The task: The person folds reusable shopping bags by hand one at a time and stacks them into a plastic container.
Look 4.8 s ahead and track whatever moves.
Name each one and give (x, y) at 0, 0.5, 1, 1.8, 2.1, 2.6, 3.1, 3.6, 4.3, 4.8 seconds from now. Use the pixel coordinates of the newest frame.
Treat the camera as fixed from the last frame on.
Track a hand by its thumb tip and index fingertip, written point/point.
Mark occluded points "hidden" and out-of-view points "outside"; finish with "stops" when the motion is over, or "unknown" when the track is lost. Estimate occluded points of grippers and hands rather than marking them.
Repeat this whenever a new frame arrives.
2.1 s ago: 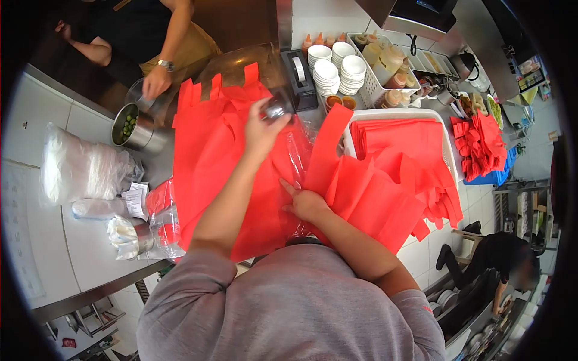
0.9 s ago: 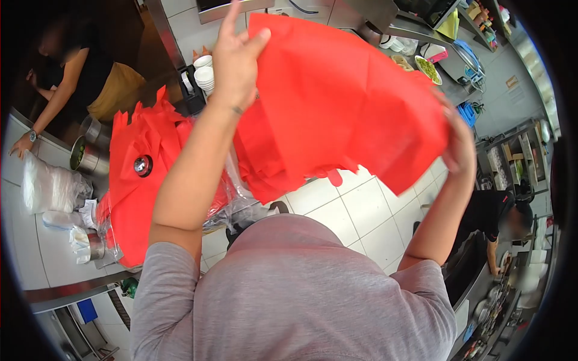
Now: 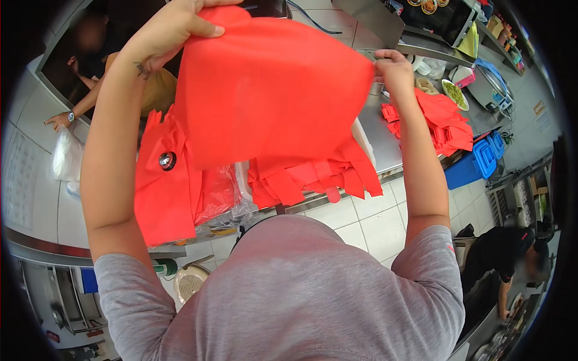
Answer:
red reusable shopping bag: (271, 90) (241, 110) (249, 87) (314, 142) (305, 153) (304, 158) (295, 157) (309, 141) stops
red reusable shopping bag: hidden hidden hidden (165, 187) (165, 187) (165, 187) (165, 187) (172, 190) (129, 194) (147, 140)
left hand: (227, 23)/outside (184, 51)/(202, 24) (172, 34)/(182, 6) (242, 93)/(240, 95) (248, 115)/(245, 118) (286, 132)/(275, 113) (266, 138)/(258, 119) (139, 185)/(134, 175) (100, 183)/(108, 178) (112, 113)/(127, 99)
right hand: (377, 60)/(375, 50) (332, 78)/(333, 67) (352, 42)/(352, 30) (361, 64)/(366, 68) (340, 92)/(342, 94) (306, 117)/(307, 103) (306, 135)/(306, 115) (176, 159)/(166, 148) (156, 184)/(155, 159) (179, 120)/(173, 117)

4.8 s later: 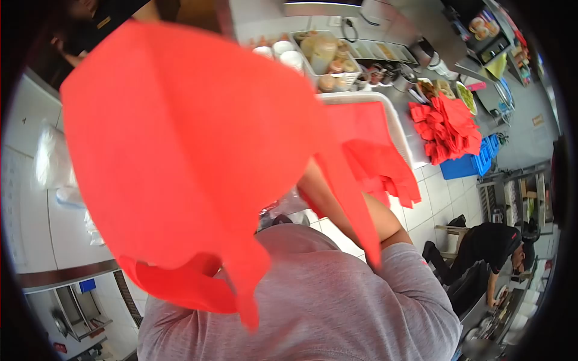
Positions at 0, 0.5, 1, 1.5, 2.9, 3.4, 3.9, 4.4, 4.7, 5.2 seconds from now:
silver call bell: (188, 152) (188, 152) (188, 152) (188, 152) (188, 152) (197, 163) (234, 142) stops
red reusable shopping bag: (190, 144) (371, 146) (446, 123) (366, 140) (342, 141) (332, 143) (332, 143) (332, 143) (332, 143) hidden
red reusable shopping bag: hidden (192, 162) (192, 162) (192, 162) (192, 162) (177, 183) (148, 186) (134, 227) (304, 179) (370, 130)
left hand: (135, 105)/(160, 80) (331, 96)/(326, 94) (424, 64)/(411, 25) (309, 91)/(279, 75) (295, 122)/(284, 95) (152, 164)/(150, 164) (133, 189)/(139, 178) (89, 213)/(91, 199) (171, 151)/(175, 154) (338, 117)/(330, 103)
right hand: (265, 124)/(245, 115) (439, 123)/(432, 121) (512, 131)/(514, 118) (418, 101)/(419, 87) (352, 96)/(351, 79) (200, 167)/(187, 149) (192, 169)/(200, 141) (217, 204)/(211, 192) (450, 150)/(459, 136) (406, 88)/(406, 81)

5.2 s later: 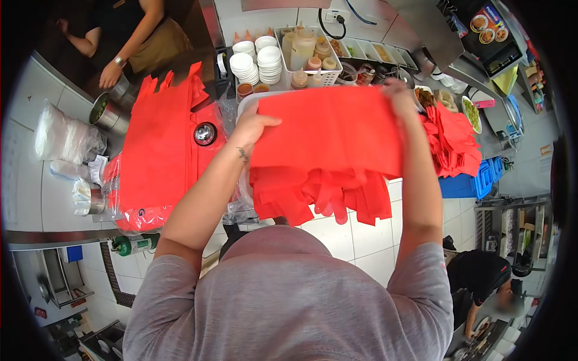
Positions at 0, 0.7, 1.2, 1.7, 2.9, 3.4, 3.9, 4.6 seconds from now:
red reusable shopping bag: (325, 131) (318, 140) (308, 140) (285, 145) (285, 145) (285, 145) (285, 145) hidden
red reusable shopping bag: (158, 149) (158, 149) (158, 149) (158, 149) (145, 162) (106, 154) (329, 174) (309, 141)
left hand: (283, 114)/(282, 99) (268, 157)/(260, 131) (299, 142)/(294, 112) (138, 117)/(146, 110) (117, 166)/(121, 168) (75, 143)/(75, 127) (267, 173)/(268, 139) (297, 147)/(294, 121)
right hand: (385, 89)/(388, 81) (380, 150)/(386, 131) (325, 135)/(333, 110) (290, 99)/(292, 78) (166, 147)/(172, 149) (152, 101)/(161, 76) (397, 139)/(400, 121) (327, 127)/(329, 108)

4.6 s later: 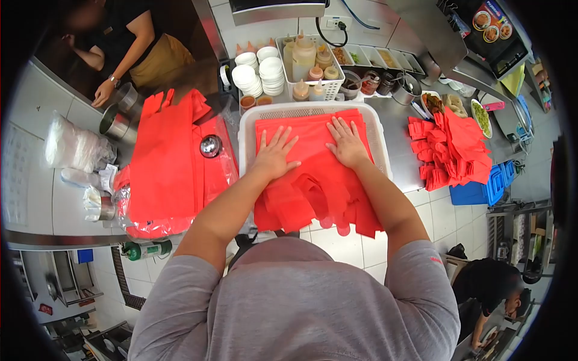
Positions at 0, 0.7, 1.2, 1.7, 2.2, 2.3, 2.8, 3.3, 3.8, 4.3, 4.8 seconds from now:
red reusable shopping bag: (164, 162) (164, 162) (171, 166) (156, 175) (138, 184) (126, 191) (119, 213) (317, 173) (322, 157) (334, 158) (318, 159)
left hand: (299, 161)/(296, 134) (256, 128)/(246, 105) (140, 177)/(132, 177) (135, 194)/(133, 195) (106, 174)/(106, 169) (89, 175)/(89, 169) (74, 177)/(74, 172) (203, 111)/(207, 97) (175, 107)/(154, 82) (251, 123)/(222, 80) (260, 150)/(248, 120)
right hand: (330, 139)/(331, 119) (352, 116)/(349, 109) (178, 171)/(182, 158) (189, 168)/(193, 164) (167, 148)/(184, 133) (159, 146)/(182, 142) (182, 216)/(188, 216) (457, 216)/(464, 168) (430, 148)/(435, 120) (427, 89)/(427, 88) (383, 179)/(372, 158)

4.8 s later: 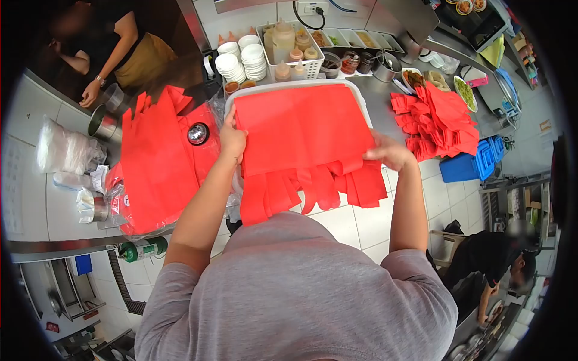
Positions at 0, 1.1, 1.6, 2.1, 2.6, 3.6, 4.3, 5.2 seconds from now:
red reusable shopping bag: (303, 131) (311, 133) (345, 134) (355, 134) (303, 138) (233, 134) (233, 134) hidden
red reusable shopping bag: (158, 167) (158, 167) (158, 167) (158, 167) (158, 167) (154, 165) (101, 163) (295, 134)
left hand: (246, 129)/(233, 102) (252, 184)/(238, 187) (317, 172)/(324, 147) (319, 145)/(320, 125) (279, 132)/(271, 108) (133, 186)/(129, 187) (66, 160)/(68, 157) (243, 121)/(236, 105)
right hand: (368, 143)/(355, 126) (378, 170)/(383, 169) (381, 156)/(377, 149) (381, 142)/(388, 128) (316, 125)/(326, 101) (169, 148)/(175, 131) (119, 101)/(122, 94) (348, 92)/(356, 86)

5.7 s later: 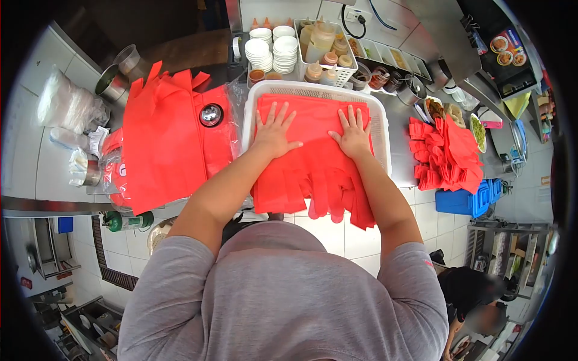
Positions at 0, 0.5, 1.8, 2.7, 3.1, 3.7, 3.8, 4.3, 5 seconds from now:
red reusable shopping bag: (313, 140) (297, 135) (297, 135) (297, 135) (297, 135) (297, 135) (297, 135) hidden hidden
red reusable shopping bag: (158, 144) (158, 144) (88, 142) (406, 197) (414, 147) (416, 132) (406, 116) (369, 114) (316, 145)
left hand: (302, 142)/(294, 108) (141, 132)/(127, 127) (88, 119)/(98, 105) (367, 152)/(377, 148) (387, 71)/(395, 69) (465, 60)/(478, 70) (513, 64)/(525, 69) (259, 17)/outside (268, 108)/(270, 85)
right hand: (332, 128)/(344, 106) (287, 103)/(290, 85) (100, 161)/(90, 142) (467, 174)/(468, 157) (489, 156)/(489, 143) (483, 183)/(503, 135) (466, 163)/(482, 110) (473, 98)/(470, 84) (371, 110)/(379, 97)

